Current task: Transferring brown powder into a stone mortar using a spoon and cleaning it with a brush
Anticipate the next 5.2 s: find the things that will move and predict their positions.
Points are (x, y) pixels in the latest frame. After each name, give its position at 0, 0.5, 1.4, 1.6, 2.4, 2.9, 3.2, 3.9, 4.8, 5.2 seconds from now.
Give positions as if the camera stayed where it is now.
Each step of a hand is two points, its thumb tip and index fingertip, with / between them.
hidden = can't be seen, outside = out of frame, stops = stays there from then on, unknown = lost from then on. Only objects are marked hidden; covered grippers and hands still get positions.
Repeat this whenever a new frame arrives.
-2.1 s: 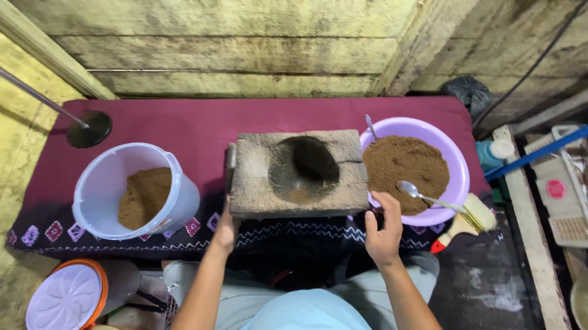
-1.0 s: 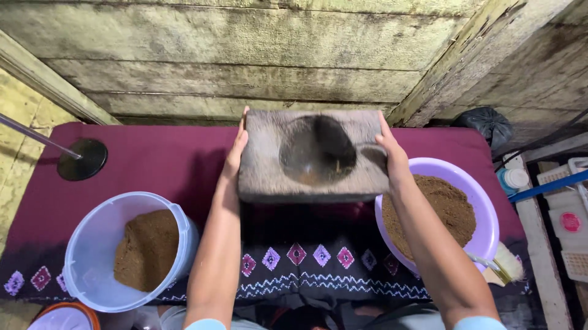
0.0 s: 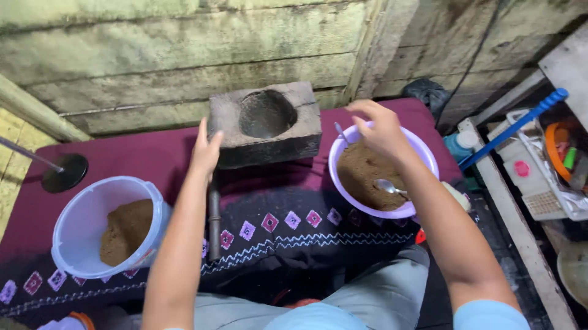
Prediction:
purple basin of brown powder: (382, 170) (383, 167) (297, 218) stops
metal spoon: (397, 190) (397, 190) (397, 190) (397, 190) (299, 238) (303, 242) (306, 244) (284, 200) (289, 236) (266, 234)
metal spoon with half-buried bowl: (342, 134) (342, 134) (342, 134) (342, 134) hidden hidden (249, 222) stops
left hand: (220, 132)/(205, 118) (324, 167)/(325, 161) (246, 240)/(246, 233) (243, 234)/(231, 220) (261, 204)/(261, 201) (249, 227)/(249, 228) (241, 231)/(243, 233) (242, 233)/(245, 230) stops
right hand: (357, 117)/(348, 108) (426, 164)/(424, 162) (356, 200)/(350, 188) (350, 215)/(346, 194) (305, 232)/(301, 227) (326, 231)/(328, 232) (318, 251)/(317, 252) (296, 199)/(289, 194) (308, 232)/(297, 234) (282, 227)/(270, 227)

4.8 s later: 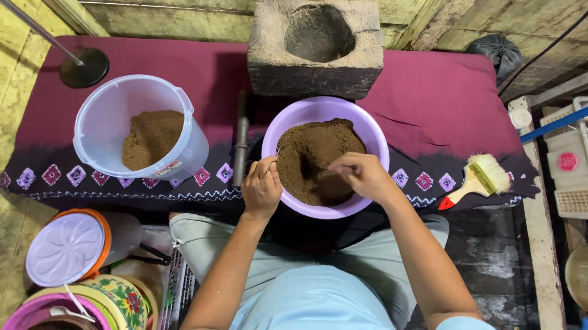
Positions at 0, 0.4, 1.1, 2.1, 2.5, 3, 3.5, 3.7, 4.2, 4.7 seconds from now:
metal spoon: (323, 173) (298, 167) hidden (338, 172) (354, 147) (353, 142) (352, 137) (360, 156) (351, 140) (323, 151)
right hand: (342, 174)/(331, 173) (315, 165)/(303, 162) (360, 155)/(363, 153) (344, 149)/(346, 161) (374, 139)/(376, 146) (341, 156)/(335, 152) (364, 150)/(362, 144) (359, 169)/(361, 168) (366, 151)/(361, 146) (340, 152)/(332, 150)

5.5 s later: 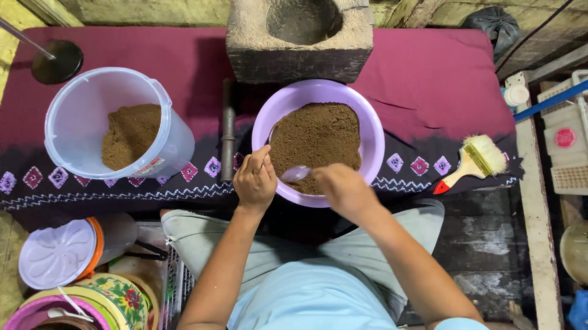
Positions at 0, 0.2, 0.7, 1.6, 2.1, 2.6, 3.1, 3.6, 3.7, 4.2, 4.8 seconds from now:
metal spoon: (303, 172) (292, 145) (314, 135) (354, 117) (320, 179) (320, 108) (334, 107) (355, 156) (358, 145) (306, 190) (328, 182)
right hand: (320, 174)/(318, 172) (304, 142)/(299, 139) (361, 157)/(361, 152) (361, 126)/(359, 127) (337, 185)/(329, 182) (335, 112)/(330, 115) (353, 98)/(353, 101) (373, 156)/(368, 166) (368, 153)/(364, 157) (320, 200)/(315, 201) (347, 177)/(341, 175)

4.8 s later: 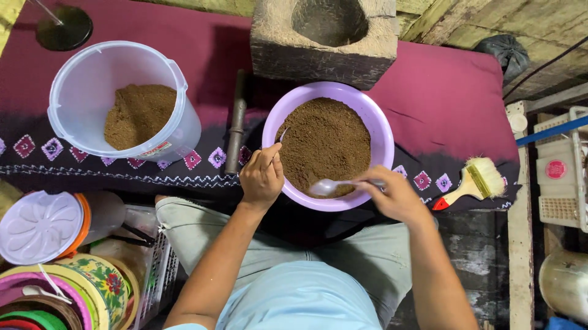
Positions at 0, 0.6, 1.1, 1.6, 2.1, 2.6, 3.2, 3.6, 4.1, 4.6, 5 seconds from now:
metal spoon: (338, 184) (298, 145) (361, 117) (335, 178) (328, 114) (300, 136) (310, 163) (300, 160) (303, 133) (315, 146) (327, 107)
right hand: (358, 182)/(353, 179) (324, 146)/(317, 141) (369, 128)/(368, 128) (354, 173)/(351, 177) (346, 112)/(342, 119) (318, 129)/(318, 142) (319, 168)/(322, 169) (308, 171)/(310, 169) (310, 155)/(318, 152) (326, 158)/(334, 156) (342, 120)/(344, 118)

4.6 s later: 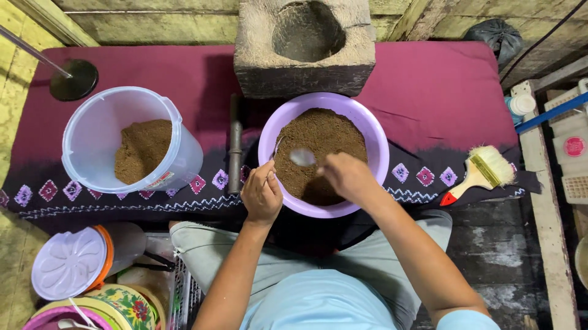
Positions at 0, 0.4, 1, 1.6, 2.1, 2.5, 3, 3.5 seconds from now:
metal spoon: (309, 159) (316, 120) (359, 150) (333, 183) (347, 143) (333, 182) (337, 171) (362, 153)
right hand: (321, 169)/(329, 167) (332, 131)/(334, 129) (373, 154)/(374, 160) (347, 184)/(347, 186) (363, 150)/(361, 147) (344, 191)/(348, 194) (354, 176)/(353, 178) (371, 168)/(370, 169)

